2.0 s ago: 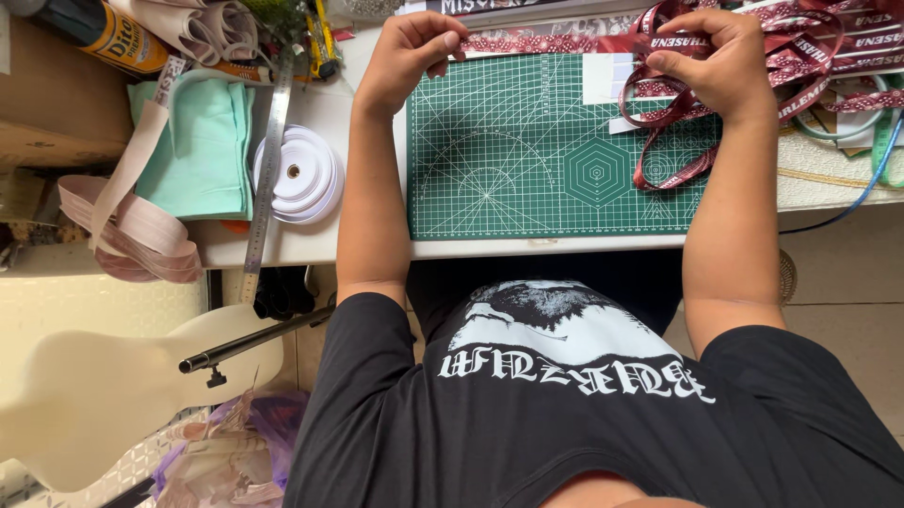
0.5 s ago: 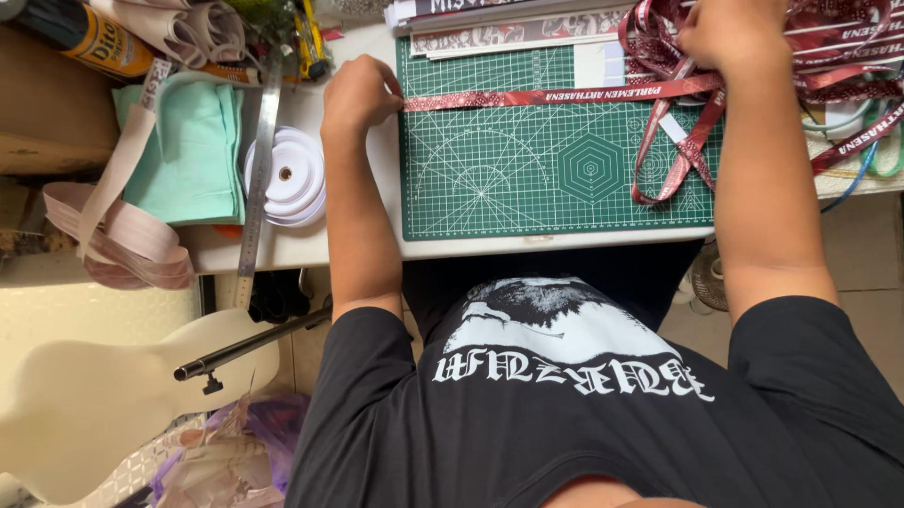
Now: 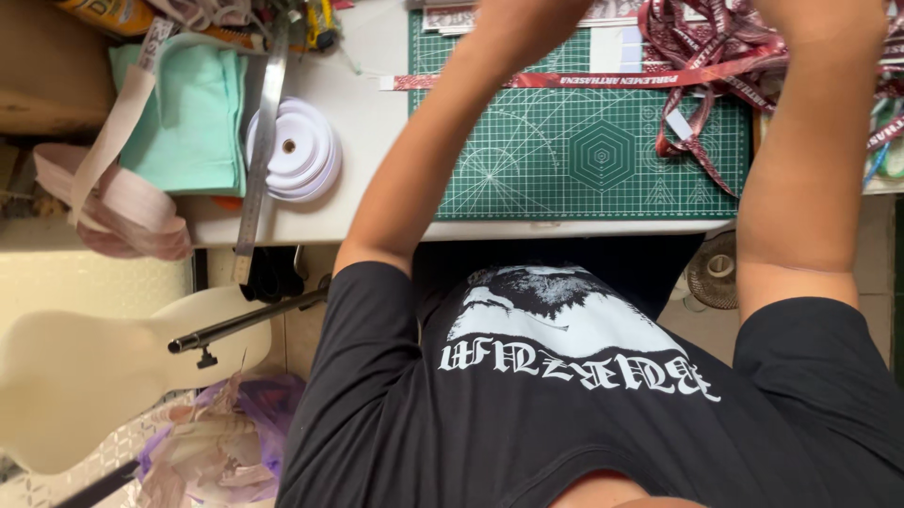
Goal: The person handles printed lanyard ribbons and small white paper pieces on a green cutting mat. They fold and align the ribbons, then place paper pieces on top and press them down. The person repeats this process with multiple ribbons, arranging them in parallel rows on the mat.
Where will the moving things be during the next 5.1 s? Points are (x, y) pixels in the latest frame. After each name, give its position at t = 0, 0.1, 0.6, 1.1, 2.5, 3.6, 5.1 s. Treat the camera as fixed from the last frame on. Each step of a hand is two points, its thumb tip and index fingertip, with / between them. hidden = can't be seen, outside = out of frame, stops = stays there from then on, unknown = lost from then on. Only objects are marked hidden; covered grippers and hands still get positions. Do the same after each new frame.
bunch of red lanyard ribbons: (698, 74) (696, 74) (687, 73) (685, 76) (693, 81) (673, 62) (605, 70)

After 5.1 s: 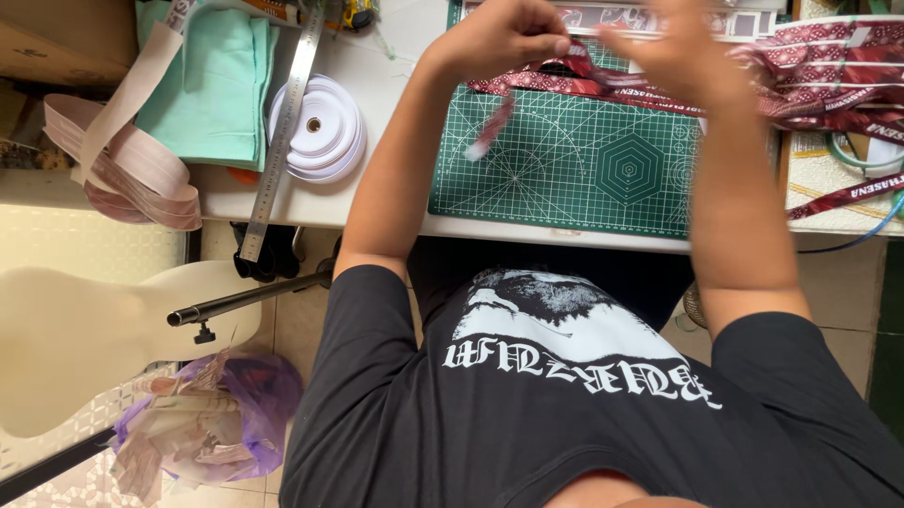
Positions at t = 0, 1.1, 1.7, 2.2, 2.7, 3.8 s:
bunch of red lanyard ribbons: (636, 87) (701, 99) (657, 100) (682, 100) (694, 101) (619, 39)
left hand: (558, 43)/(555, 46) (455, 83)/(446, 72) (463, 86)/(455, 70) (466, 84)/(454, 73) (452, 38)/(454, 23) (418, 24)/(427, 19)

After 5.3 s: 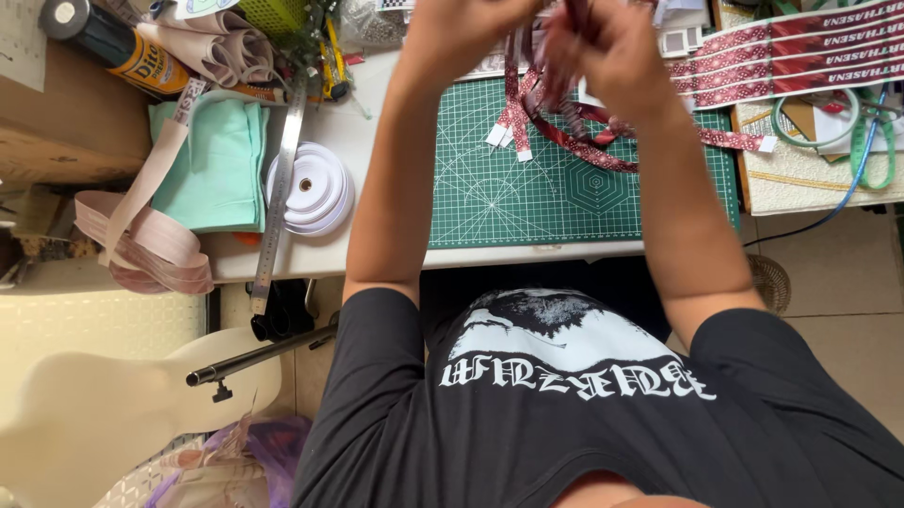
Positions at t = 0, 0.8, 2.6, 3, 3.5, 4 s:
bunch of red lanyard ribbons: (558, 85) (538, 139) (617, 51) (629, 57) (575, 54) (560, 118)
left hand: (538, 14)/(527, 15) (539, 117)/(539, 103) outside (522, 132)/(517, 98) (563, 97)/(569, 51) (557, 111)/(566, 71)
right hand: (544, 46)/(542, 43) (563, 145)/(559, 129) (619, 45)/(620, 44) (671, 7)/(671, 23) (610, 46)/outside (562, 100)/(542, 55)

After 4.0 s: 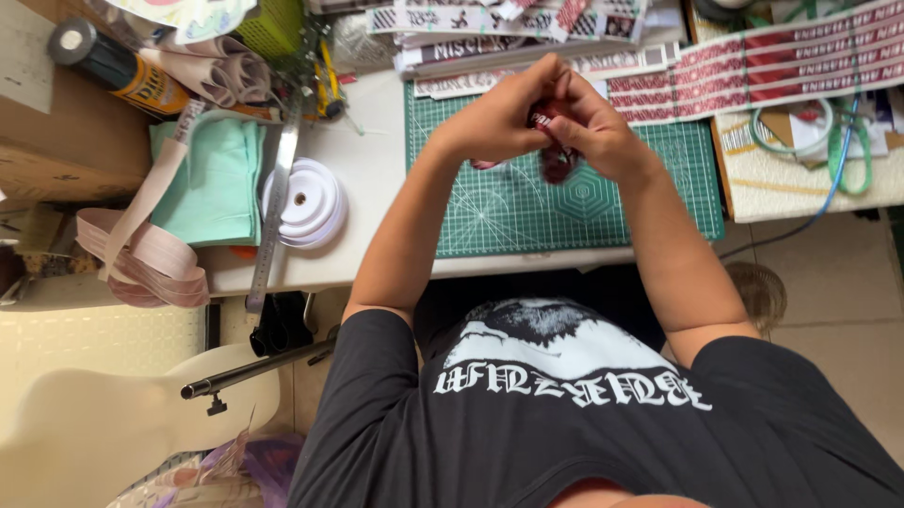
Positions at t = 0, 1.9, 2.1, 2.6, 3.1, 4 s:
paper sheet with four red ribbons: (784, 65) (784, 65) (784, 65) (784, 65) (784, 65) (764, 98)
white checkered lanyard sheet: (501, 20) (475, 15) (475, 70) (458, 80) (479, 67) (490, 76)
left hand: (551, 132)/(558, 95) (561, 62)/(560, 32) (535, 67)/(562, 40) (521, 74)/(538, 51) (562, 61)/(572, 29) (569, 162)/(565, 105)
right hand: (555, 122)/(536, 81) (590, 161)/(611, 122) (591, 149)/(613, 111) (595, 145)/(611, 112) (597, 144)/(615, 109) (636, 131)/(668, 84)

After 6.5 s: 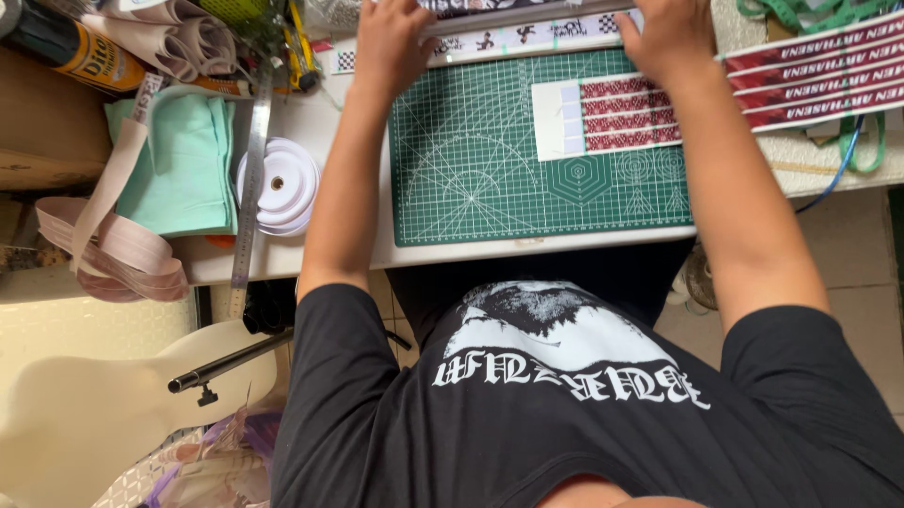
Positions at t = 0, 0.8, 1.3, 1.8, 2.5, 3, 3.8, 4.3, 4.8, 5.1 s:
paper sheet with four red ribbons: (749, 93) (710, 84) (656, 94) (660, 85) (651, 83) (641, 82) (651, 99) stops
stack of black-and-white printed strips: (508, 7) hidden hidden outside stops
left hand: (436, 38)/(432, 23) (513, 170)/(512, 102) (466, 124)/(458, 90) (471, 82)/(466, 69) (472, 70)/(472, 71) (459, 76)/(468, 78) (466, 65)/(479, 53) (462, 81)/(457, 68) (460, 78)/(457, 66) (478, 85)/(476, 65)
right hand: (619, 22)/(629, 6) (595, 115)/(617, 70) (530, 109)/(543, 68) (480, 85)/(483, 72) (477, 82)/(484, 72) (471, 86)/(487, 79) (482, 86)/(490, 77) (470, 80)/(468, 70) (479, 76)/(476, 75) (480, 81)/(479, 68)

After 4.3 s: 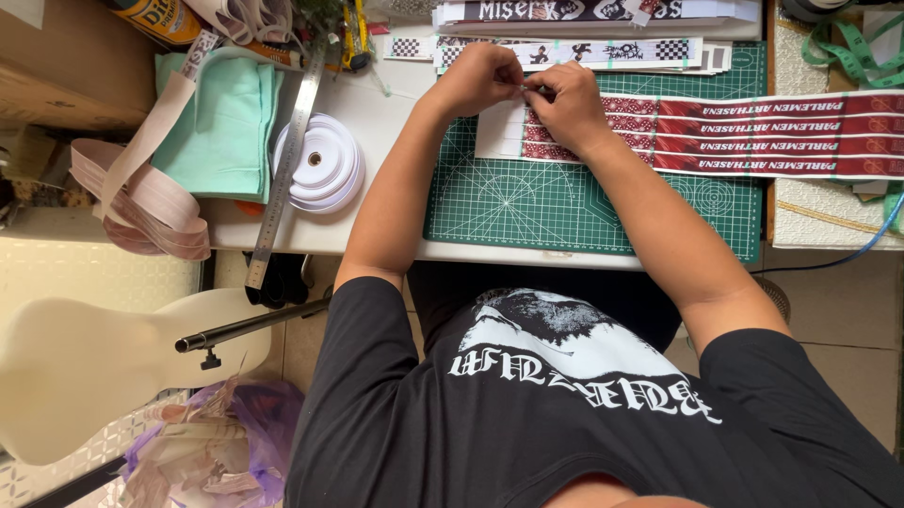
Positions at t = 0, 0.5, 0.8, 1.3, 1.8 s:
left hand: (519, 94)/(516, 81) (516, 90)/(516, 79) (534, 100)/(536, 80) (523, 106)/(520, 105) (510, 184)/(508, 180)
right hand: (527, 94)/(527, 84) (537, 91)/(534, 90) (538, 96)/(539, 83) (530, 127)/(533, 79) (533, 130)/(529, 85)

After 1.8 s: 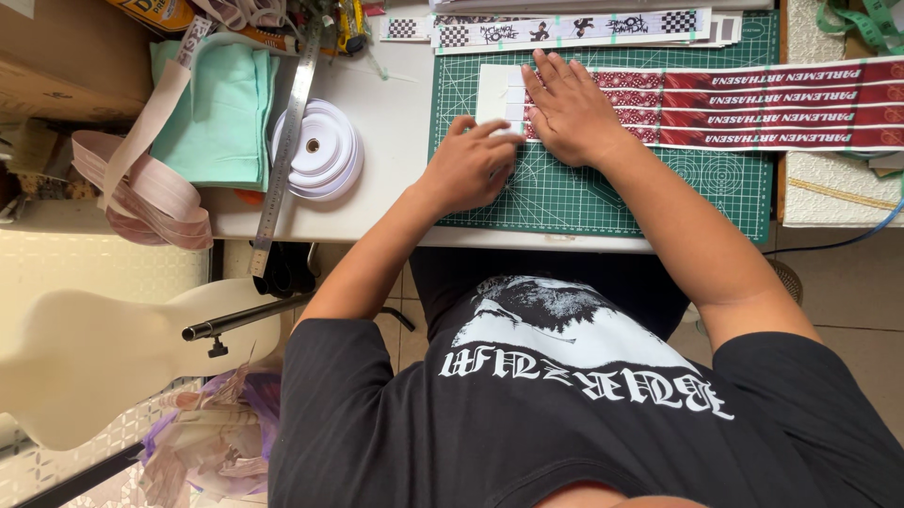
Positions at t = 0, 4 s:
left hand: (507, 165)/(506, 162) (513, 21)/(525, 11)
right hand: (531, 110)/(527, 65) (594, 93)/(609, 60)

